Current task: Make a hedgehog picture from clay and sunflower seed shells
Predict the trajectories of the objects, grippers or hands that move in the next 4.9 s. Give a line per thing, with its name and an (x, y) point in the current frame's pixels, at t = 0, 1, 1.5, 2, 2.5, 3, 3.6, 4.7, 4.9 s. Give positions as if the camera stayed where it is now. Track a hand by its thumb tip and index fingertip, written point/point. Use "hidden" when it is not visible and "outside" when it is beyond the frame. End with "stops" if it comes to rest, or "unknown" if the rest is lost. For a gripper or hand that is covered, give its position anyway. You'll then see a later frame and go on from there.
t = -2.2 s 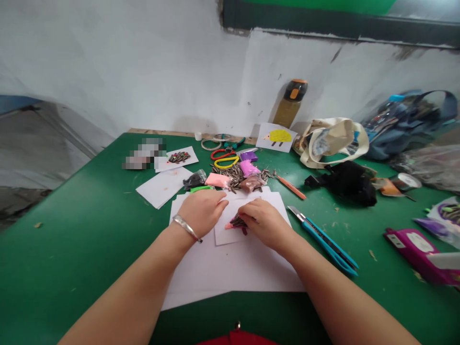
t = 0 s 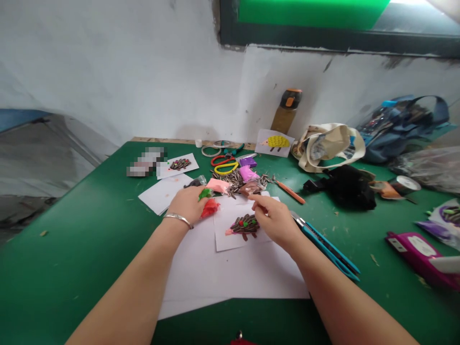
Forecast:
bag of light pink clay: (218, 185) (218, 185) (218, 185) (223, 179) (218, 177) (217, 176) (215, 174) (254, 195) (250, 194)
bag of green clay: (206, 194) hidden hidden hidden hidden (196, 194) stops
left hand: (206, 196)/(207, 193) (217, 196)/(221, 192) (224, 196)/(222, 193) (226, 191)/(221, 189) (216, 185)/(217, 185) (219, 187)/(220, 188) (221, 185)/(222, 186) (253, 214)/(258, 193) (256, 222)/(258, 195)
right hand: (259, 209)/(247, 199) (257, 208)/(246, 205) (256, 208)/(246, 206) (262, 204)/(252, 201) (262, 203)/(252, 201) (260, 205)/(250, 202) (259, 206)/(249, 204) (255, 205)/(249, 210) (254, 207)/(248, 214)

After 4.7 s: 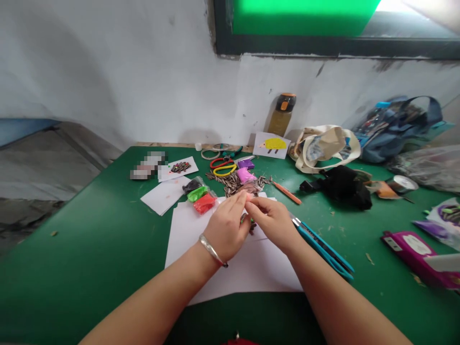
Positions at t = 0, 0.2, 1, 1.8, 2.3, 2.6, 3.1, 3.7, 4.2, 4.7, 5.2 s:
bag of light pink clay: (247, 196) (243, 195) (235, 202) (208, 183) (207, 184) (207, 184) (207, 183) (208, 184) (209, 185) (227, 198) (232, 204)
left hand: (247, 214)/(252, 194) (250, 221)/(252, 196) (240, 205)/(237, 195) (210, 181)/(209, 179) (209, 182)/(209, 179) (210, 182)/(209, 179) (209, 182)/(209, 180) (210, 182)/(209, 180) (212, 183)/(212, 181) (229, 194)/(230, 194) (236, 203)/(236, 201)
right hand: (248, 205)/(243, 210) (248, 207)/(243, 214) (250, 202)/(248, 210) (232, 247)/(228, 233) (229, 254)/(226, 234) (235, 244)/(226, 232) (234, 244)/(226, 236) (235, 242)/(227, 235) (240, 232)/(230, 227) (251, 205)/(245, 201) (247, 205)/(245, 209)

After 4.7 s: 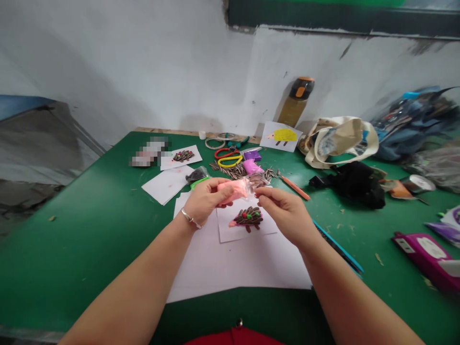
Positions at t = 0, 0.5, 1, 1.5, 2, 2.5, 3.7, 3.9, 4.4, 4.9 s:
bag of light pink clay: (234, 190) (240, 196) (243, 197) (243, 200) (244, 202) (241, 197) stops
left hand: (237, 186)/(237, 186) (245, 196)/(243, 193) (246, 192)/(244, 192) (247, 196)/(245, 197) (249, 196)/(246, 200) (248, 193)/(245, 197) (245, 189)/(244, 193) (246, 190)/(243, 195) stops
right hand: (261, 199)/(253, 194) (256, 199)/(254, 203) (256, 195)/(257, 205) (257, 195)/(260, 203) (253, 198)/(259, 206) (256, 198)/(253, 195) (250, 201)/(246, 198) (250, 202)/(247, 203) (251, 198)/(247, 198) (252, 198)/(252, 202)

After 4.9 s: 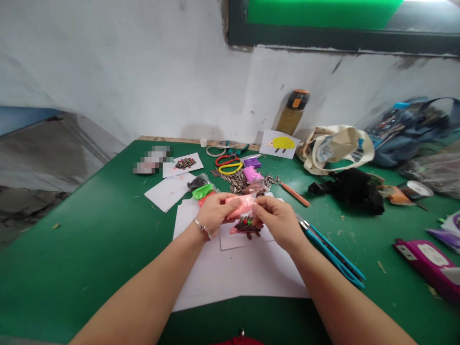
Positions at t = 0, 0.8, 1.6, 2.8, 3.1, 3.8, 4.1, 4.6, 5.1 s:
bag of light pink clay: (241, 205) (233, 200) (218, 198) stops
bag of green clay: (203, 192) (203, 192) (191, 181) stops
bag of black clay: (198, 181) (198, 181) (191, 173) stops
small piece of light pink clay: hidden (261, 198) (258, 200) (249, 207) (249, 207) (251, 206) (247, 207) stops
left hand: (247, 200)/(244, 204) (237, 195)/(235, 199) (217, 191)/(215, 188) (253, 206)/(250, 211) (251, 206)/(248, 210) (253, 212)/(251, 211) (251, 206)/(248, 210) (252, 207)/(250, 207) (252, 207)/(249, 211)
right hand: (253, 206)/(253, 209) (263, 197)/(264, 198) (263, 197)/(261, 198) (252, 209)/(249, 212) (253, 210)/(246, 212) (251, 211)/(252, 208) (245, 215)/(247, 212) (245, 217)/(242, 206) (252, 211)/(246, 212)

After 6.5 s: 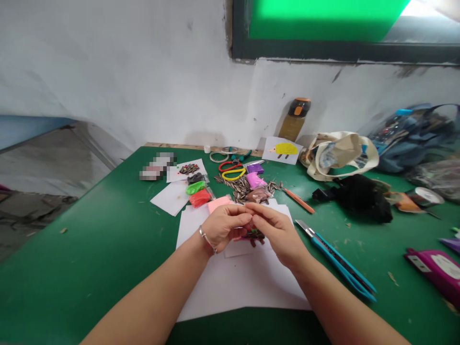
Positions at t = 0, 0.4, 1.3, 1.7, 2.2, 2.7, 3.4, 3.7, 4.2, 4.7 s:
small piece of light pink clay: (249, 211) (252, 213) (244, 212) (247, 217) (243, 221) (237, 216) (239, 219) stops
left hand: (257, 216)/(255, 217) (260, 213)/(255, 229) (246, 210)/(247, 219) (247, 216)/(242, 223) (243, 219)/(238, 225) (235, 214)/(239, 216) (239, 219)/(238, 221) (227, 218)/(236, 220) (232, 231)/(237, 227) (231, 229)/(240, 228)
right hand: (252, 216)/(245, 206) (252, 214)/(245, 210) (263, 209)/(257, 207) (269, 206)/(262, 204) (269, 207)/(262, 204) (269, 212)/(263, 208) (267, 220)/(264, 223) stops

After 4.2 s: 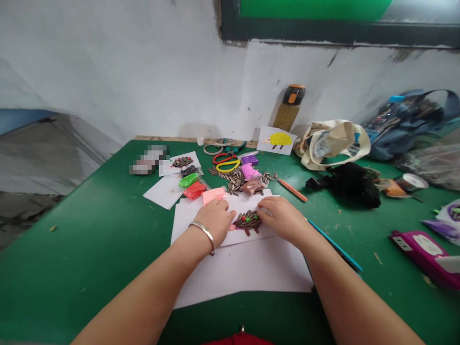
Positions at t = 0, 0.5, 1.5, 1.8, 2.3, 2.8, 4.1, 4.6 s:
right hand: (260, 210)/(259, 215) (261, 210)/(259, 214) (267, 207)/(261, 209) (266, 207)/(260, 210) (266, 207)/(259, 208) (266, 207)/(259, 208) (266, 217)/(262, 225) (265, 217)/(262, 226)

